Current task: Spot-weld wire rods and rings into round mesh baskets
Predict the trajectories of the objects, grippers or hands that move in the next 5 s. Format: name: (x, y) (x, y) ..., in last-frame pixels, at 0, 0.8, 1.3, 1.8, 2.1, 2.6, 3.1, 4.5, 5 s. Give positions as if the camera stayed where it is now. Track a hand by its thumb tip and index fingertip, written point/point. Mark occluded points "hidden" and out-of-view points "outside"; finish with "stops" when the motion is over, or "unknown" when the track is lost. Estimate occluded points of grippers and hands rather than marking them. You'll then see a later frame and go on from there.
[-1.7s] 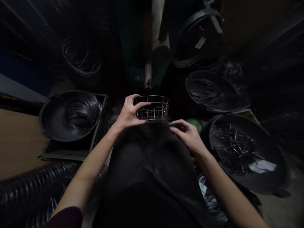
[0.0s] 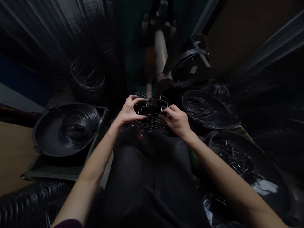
round wire mesh basket: (152, 113) (149, 108) (144, 117) (151, 123) (154, 119) (154, 116) (151, 113) hidden hidden
left hand: (147, 117)/(146, 101) (141, 116)/(132, 92) (136, 124)/(124, 102) (145, 132)/(146, 115) (148, 128)/(148, 112) (148, 122)/(147, 106) (149, 115)/(145, 95) unknown
right hand: (160, 114)/(161, 113) (182, 115)/(174, 117) (175, 153)/(172, 146) (153, 130)/(152, 125) (159, 127)/(153, 123) (158, 120)/(153, 117) (160, 112)/(159, 111) (214, 143)/(216, 146) (217, 147)/(218, 150)

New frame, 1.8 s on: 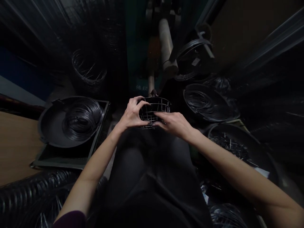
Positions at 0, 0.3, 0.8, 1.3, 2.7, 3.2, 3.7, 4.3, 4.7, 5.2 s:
round wire mesh basket: (154, 113) (157, 109) (157, 106) (154, 103) hidden hidden (152, 108) (158, 118) (159, 115) (158, 106)
short wire rods: hidden hidden hidden hidden hidden hidden hidden (158, 122) (158, 119) (158, 107)
left hand: (148, 122)/(150, 105) (151, 118)/(151, 102) (151, 113)/(150, 97) (152, 106)/(148, 86) unknown
right hand: (156, 120)/(154, 116) (162, 117)/(156, 114) (160, 111)/(155, 108) (163, 103)/(162, 102) (212, 134)/(214, 137) (215, 138)/(216, 141) unknown

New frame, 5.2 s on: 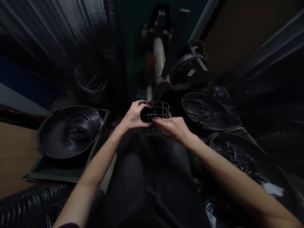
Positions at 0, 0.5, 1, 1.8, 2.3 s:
round wire mesh basket: (155, 117) (153, 117) (152, 112) (149, 123) (154, 122)
left hand: (149, 124)/(149, 110) (150, 120)/(147, 105) (151, 109)/(147, 93) (142, 130)/(140, 113) (147, 129)/(148, 114)
right hand: (158, 124)/(152, 120) (160, 117)/(160, 116) (161, 106)/(162, 105) (162, 139)/(160, 134) (158, 128)/(152, 123)

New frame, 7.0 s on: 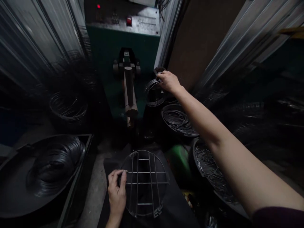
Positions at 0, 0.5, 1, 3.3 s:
round wire grid base: (145, 183) (143, 186) (143, 194) (149, 184)
thin wire ring: (156, 92) (160, 102) (163, 125) (149, 184)
left hand: (123, 173)/(124, 172) (123, 176)/(124, 170) (110, 182)/(113, 170) unknown
right hand: (160, 84)/(157, 81) (170, 95)/(168, 90) (178, 112)/(177, 111) (172, 178)/(166, 169)

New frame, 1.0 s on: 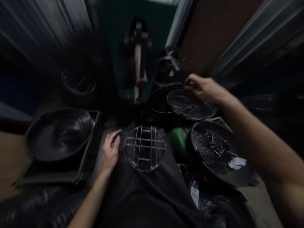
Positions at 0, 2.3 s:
thin wire ring: (167, 99) (149, 146)
right hand: (184, 86)/(183, 86) (169, 142)/(165, 137)

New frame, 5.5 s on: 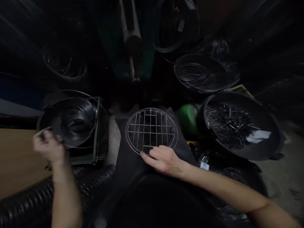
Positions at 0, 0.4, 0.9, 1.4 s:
thin wire ring: (67, 115) (151, 130) (149, 132) (149, 129)
left hand: (59, 128)/(60, 127) (135, 114)/(138, 112) (141, 114)/(141, 111) (139, 115)/(138, 112)
right hand: (149, 155)/(143, 153) (187, 144)/(183, 137) (174, 137)/(173, 129) (172, 130)/(172, 120)

